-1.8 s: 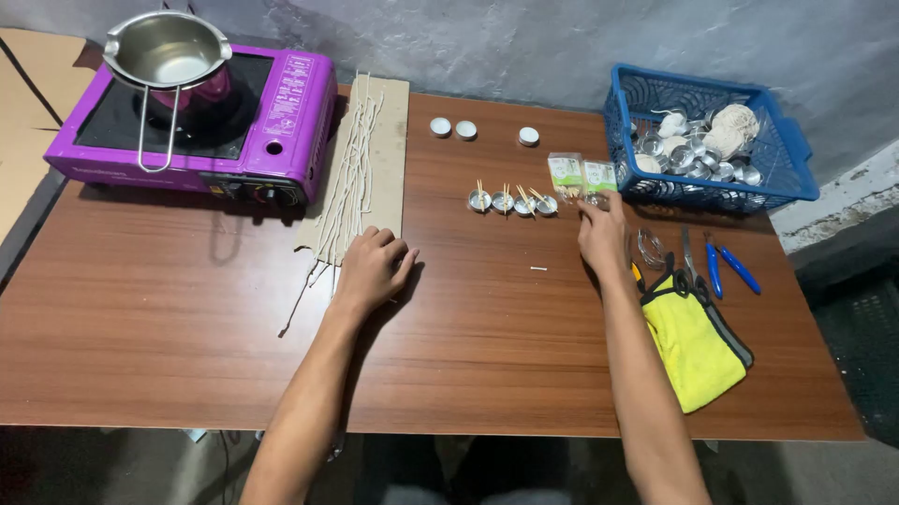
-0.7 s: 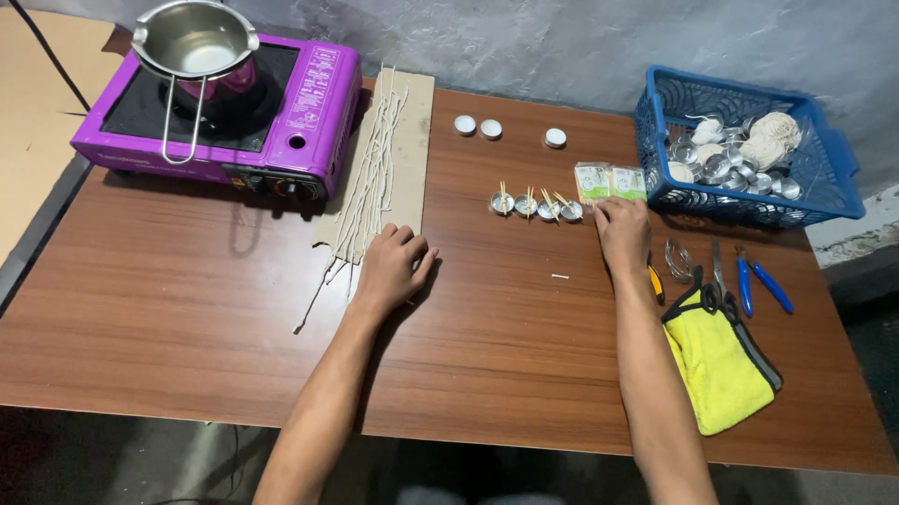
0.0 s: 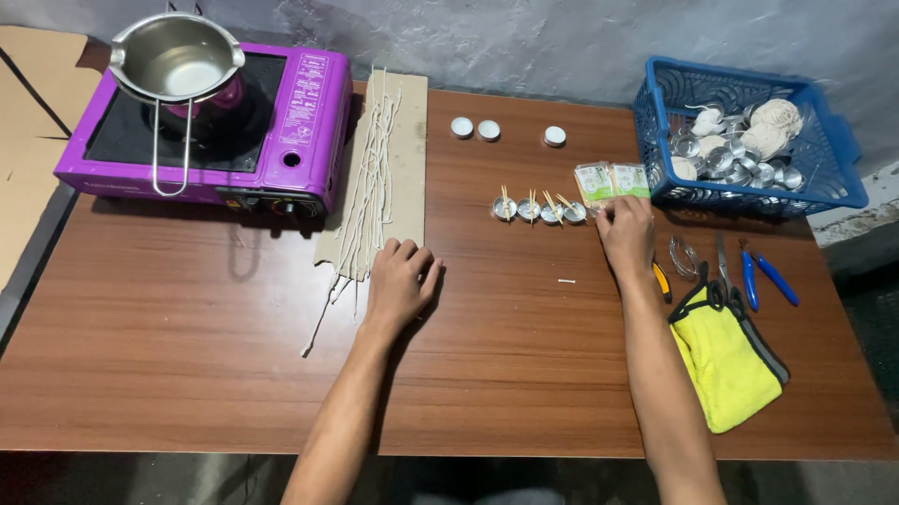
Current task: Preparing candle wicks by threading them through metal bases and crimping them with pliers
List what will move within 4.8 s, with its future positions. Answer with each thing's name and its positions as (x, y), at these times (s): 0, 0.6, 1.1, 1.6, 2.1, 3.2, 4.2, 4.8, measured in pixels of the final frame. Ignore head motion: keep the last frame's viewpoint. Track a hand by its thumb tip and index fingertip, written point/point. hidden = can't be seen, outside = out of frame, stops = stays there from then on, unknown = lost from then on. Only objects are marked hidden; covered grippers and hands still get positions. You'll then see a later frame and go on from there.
pair of wooden toothpicks: hidden hidden hidden hidden (619, 227) (510, 288) stops
left hand: (440, 264)/(427, 270) (439, 262)/(426, 269) (439, 262)/(427, 267) (439, 263)/(427, 267) (441, 259)/(433, 257) (493, 288)/(496, 282) (495, 290)/(499, 285) (495, 293)/(498, 294)
right hand: (604, 211)/(608, 210) (610, 211)/(614, 209) (609, 215)/(616, 216) (605, 213)/(612, 215) (627, 242)/(635, 245) (526, 293)/(527, 290) (524, 291)/(520, 287) (525, 292)/(519, 286)

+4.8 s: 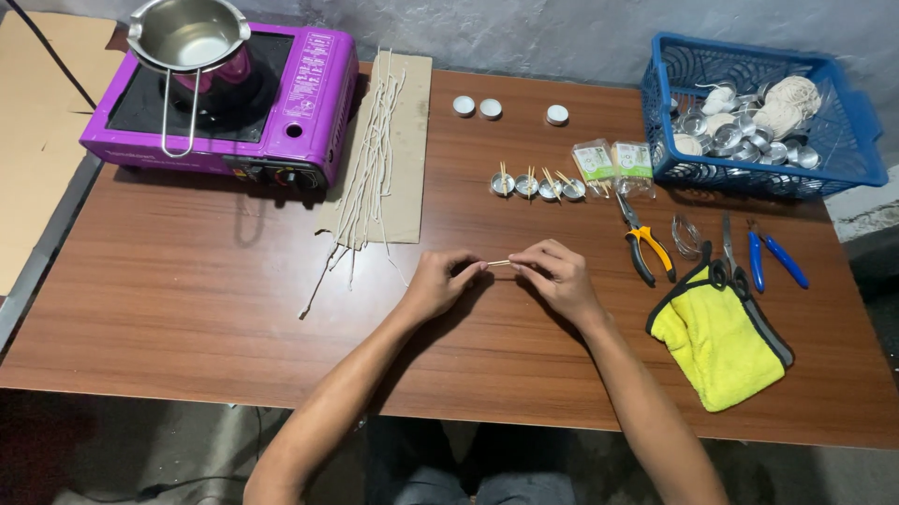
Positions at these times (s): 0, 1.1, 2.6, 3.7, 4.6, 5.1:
right hand: (516, 264)/(509, 258) (516, 262)/(511, 258) (531, 253)/(525, 249) (508, 272)/(507, 252) (505, 276)/(505, 255) (511, 271)/(503, 266)

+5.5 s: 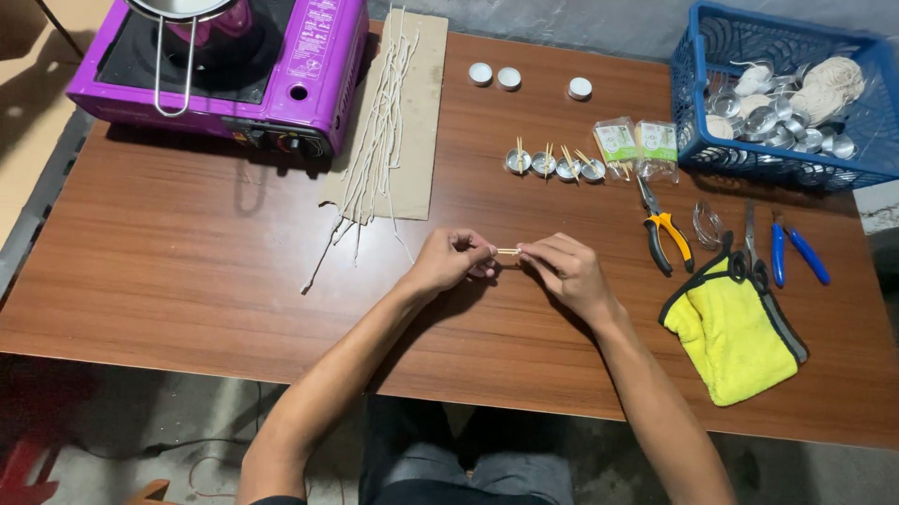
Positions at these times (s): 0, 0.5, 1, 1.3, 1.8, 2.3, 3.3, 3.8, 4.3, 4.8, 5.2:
pair of wooden toothpicks: (508, 251) (510, 251) (510, 248) (520, 247) (516, 251) (516, 249) (516, 241) (518, 242) (525, 237) (549, 233) (549, 241)
short white wick piece: hidden hidden hidden hidden hidden hidden (519, 242) (521, 242) (527, 237) (552, 233) hidden
left hand: (493, 253)/(496, 254) (495, 253)/(496, 255) (494, 251)/(498, 250) (509, 260)/(519, 244) (496, 261)/(503, 256) (502, 260)/(509, 259) (496, 257)/(504, 255) (501, 256)/(504, 256) (511, 250)/(504, 261) (537, 249)/(540, 246) (533, 256)/(535, 255)
right hand: (522, 257)/(517, 252) (523, 255)/(517, 249) (525, 252)/(519, 249) (529, 251)/(525, 246) (526, 252)/(520, 249) (525, 254)/(521, 249) (597, 216)/(596, 204) (716, 182)/(723, 177) (766, 177)/(760, 176) (587, 237)/(585, 223) (566, 249)/(564, 228)

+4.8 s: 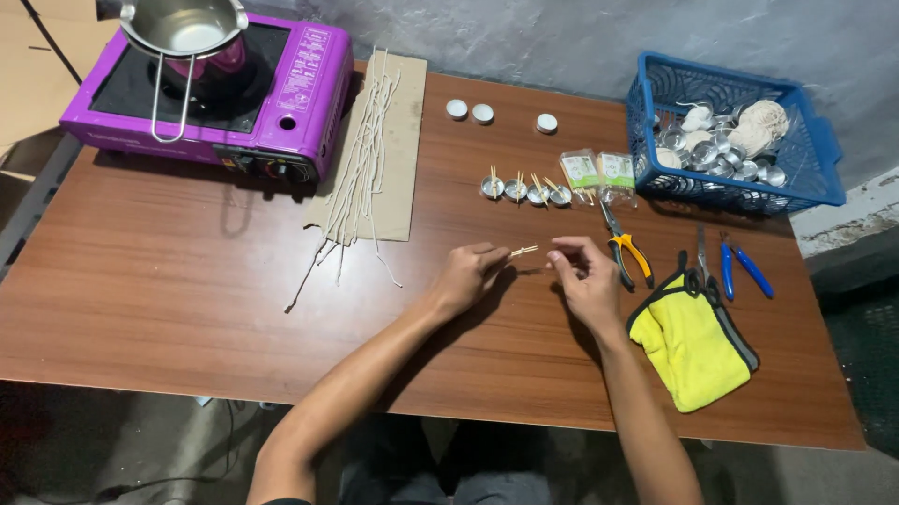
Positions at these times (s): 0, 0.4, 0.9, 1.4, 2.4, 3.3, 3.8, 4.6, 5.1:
pair of wooden toothpicks: (521, 251) (522, 260) (520, 265) (519, 267) (522, 266) (528, 267) (528, 267) (525, 279) (516, 278)
left hand: (511, 266)/(514, 263) (507, 273)/(509, 272) (506, 277)/(513, 273) (503, 276)/(511, 274) (507, 276)/(511, 274) (509, 280)/(516, 274) (510, 277)/(517, 273) (510, 278)/(519, 276) (500, 281)/(512, 272)
right hand: (556, 255)/(554, 243) (538, 268)/(536, 248) (532, 271)/(523, 255) (533, 271)/(525, 260) (539, 273)/(530, 263) (536, 276)/(530, 267) (536, 275)/(530, 267) (537, 286)/(530, 278) (526, 284)/(522, 276)

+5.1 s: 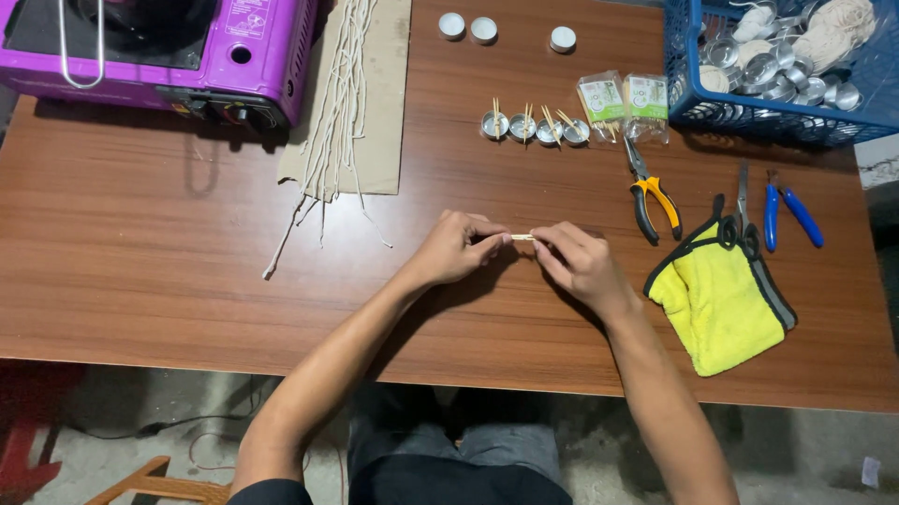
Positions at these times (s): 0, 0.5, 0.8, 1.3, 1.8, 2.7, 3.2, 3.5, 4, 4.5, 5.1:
pair of wooden toothpicks: (521, 237) (526, 235) (524, 241) (520, 245) (519, 246) (516, 267) (519, 234) (529, 255) (523, 254) (531, 257) (521, 239)
coil of thin metal wire: hidden hidden hidden hidden (576, 234) (543, 223) (556, 231) (575, 216) (587, 214) (589, 216) (593, 225)
left hand: (504, 241)/(517, 230) (508, 241)/(523, 232) (509, 242)/(517, 245) (504, 247)/(502, 266) (503, 248)/(514, 247) (495, 265)/(503, 270) (503, 241)/(515, 242) (512, 258)/(523, 262) (509, 256)/(517, 262) (512, 263)/(518, 266) (507, 243)/(514, 245)
right hand: (532, 245)/(528, 235) (540, 239)/(535, 234) (539, 248)/(532, 239) (530, 248)/(524, 241) (529, 252)/(523, 246) (528, 263)/(531, 259) (536, 255)/(527, 247) (535, 247)/(531, 243) (533, 255)/(532, 253) (541, 253)/(533, 251) (531, 261)/(528, 255)

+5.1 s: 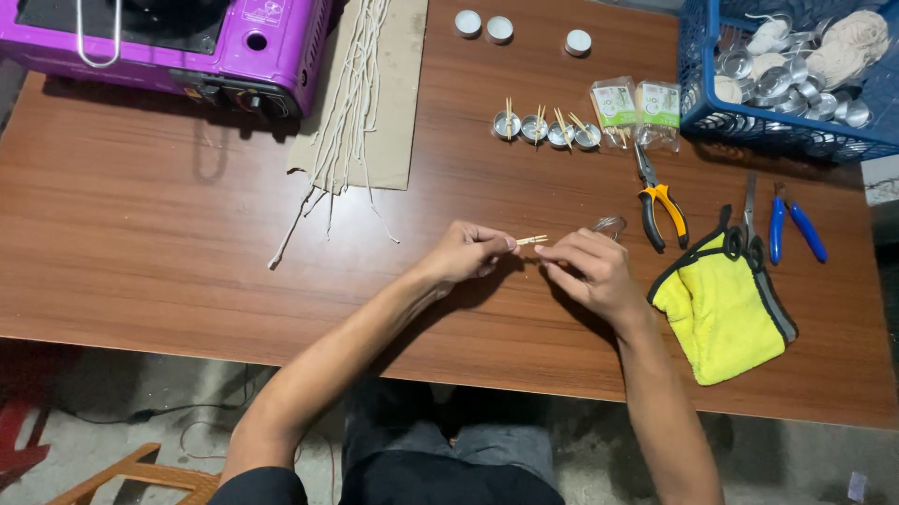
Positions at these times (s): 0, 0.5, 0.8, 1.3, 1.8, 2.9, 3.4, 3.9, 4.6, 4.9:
pair of wooden toothpicks: (530, 240) (540, 270) (530, 246) (531, 228) (536, 231) stops
coil of thin metal wire: (607, 229) (614, 221) (613, 219) (603, 251) stops
blue-handled wire cutters: (788, 224) (788, 224) (788, 224) (788, 224) (787, 217) (586, 278) (571, 270) (569, 268) (721, 230) (810, 232)
left hand: (516, 243)/(522, 246) (523, 272)/(532, 275) (516, 250)/(524, 252) (515, 237)/(522, 233) (523, 237)/(528, 236) (517, 240)/(525, 232) (518, 239)/(525, 232) (519, 241)/(525, 233) (516, 237)/(524, 232) (521, 236)/(530, 241)
right hand: (540, 262)/(538, 256) (548, 253)/(544, 250) (545, 258)/(543, 253) (570, 237)/(558, 229) (768, 221)/(785, 228) (567, 283)/(597, 283) (558, 270)/(579, 278) (562, 270)/(582, 284) (706, 227)/(713, 248) (803, 226)/(806, 243)

